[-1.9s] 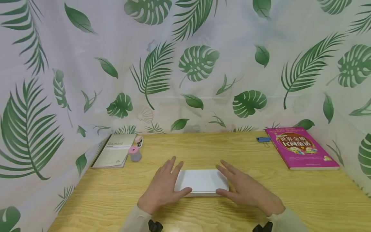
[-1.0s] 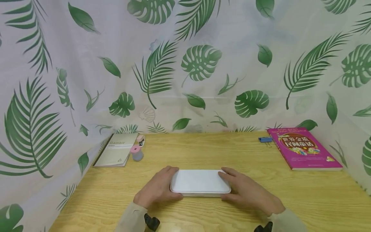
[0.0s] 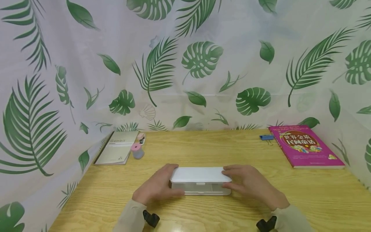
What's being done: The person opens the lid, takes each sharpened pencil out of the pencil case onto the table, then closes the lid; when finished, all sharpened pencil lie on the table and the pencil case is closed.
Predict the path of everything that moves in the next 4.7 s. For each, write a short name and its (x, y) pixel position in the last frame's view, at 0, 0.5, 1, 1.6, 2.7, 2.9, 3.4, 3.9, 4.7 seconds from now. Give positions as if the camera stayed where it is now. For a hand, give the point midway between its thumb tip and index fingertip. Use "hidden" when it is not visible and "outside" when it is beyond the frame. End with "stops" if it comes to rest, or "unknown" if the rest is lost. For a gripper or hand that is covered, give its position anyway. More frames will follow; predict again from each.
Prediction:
white plastic pencil case: (201, 180) (201, 181) (201, 177) (201, 175) stops
right hand: (224, 174) (228, 167) (230, 156) (230, 151) (226, 146) (226, 145) (225, 146) stops

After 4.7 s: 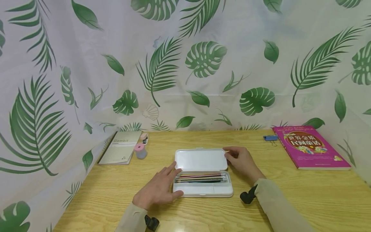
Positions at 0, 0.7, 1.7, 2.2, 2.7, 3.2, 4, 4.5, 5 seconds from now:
yellow pencil: hidden hidden (200, 178) (202, 179) (202, 179) (204, 177) (231, 169) (270, 161) (270, 165)
right hand: (227, 149) (232, 147) (223, 174) (224, 177) (225, 177) (225, 174) (252, 168) (285, 165) (287, 167)

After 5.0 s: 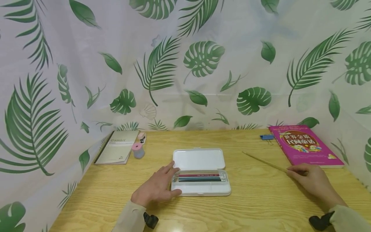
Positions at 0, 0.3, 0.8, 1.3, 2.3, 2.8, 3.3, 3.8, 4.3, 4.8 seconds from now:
blue pencil: hidden hidden hidden hidden (199, 178) (199, 178) (199, 178) (200, 178) (201, 178) (208, 170)
right hand: (283, 166) (283, 167) (283, 167) (280, 164) (224, 170) (221, 175) (221, 175) (222, 176) (223, 175) (231, 169)

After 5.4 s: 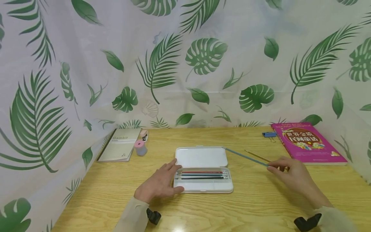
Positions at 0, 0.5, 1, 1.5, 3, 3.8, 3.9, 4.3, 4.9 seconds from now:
blue pencil: (249, 158) (269, 162) (269, 164) stops
right hand: (266, 162) (283, 166) (285, 169) (285, 172) (233, 165) (222, 171) stops

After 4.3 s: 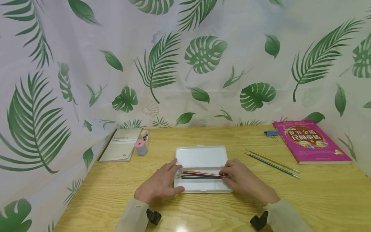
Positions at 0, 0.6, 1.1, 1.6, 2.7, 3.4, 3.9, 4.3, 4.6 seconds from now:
red pencil: (203, 174) (205, 173) (207, 173) (210, 170) (263, 164) (265, 168) (262, 167) stops
right hand: (223, 172) (224, 172) (226, 169) (231, 167) (280, 166) (284, 173) (282, 171) (271, 168) (255, 164)

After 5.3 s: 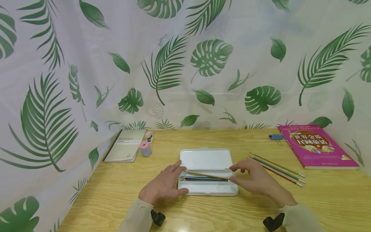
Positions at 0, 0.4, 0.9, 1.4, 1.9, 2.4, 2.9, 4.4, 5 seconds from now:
yellow pencil: (209, 176) (209, 176) (207, 177) (207, 178) (207, 179) (208, 180) (211, 179) (265, 171) (273, 172)
right hand: (232, 169) (226, 173) (226, 175) (227, 176) (228, 176) (229, 175) (229, 174) (280, 173) (288, 178)

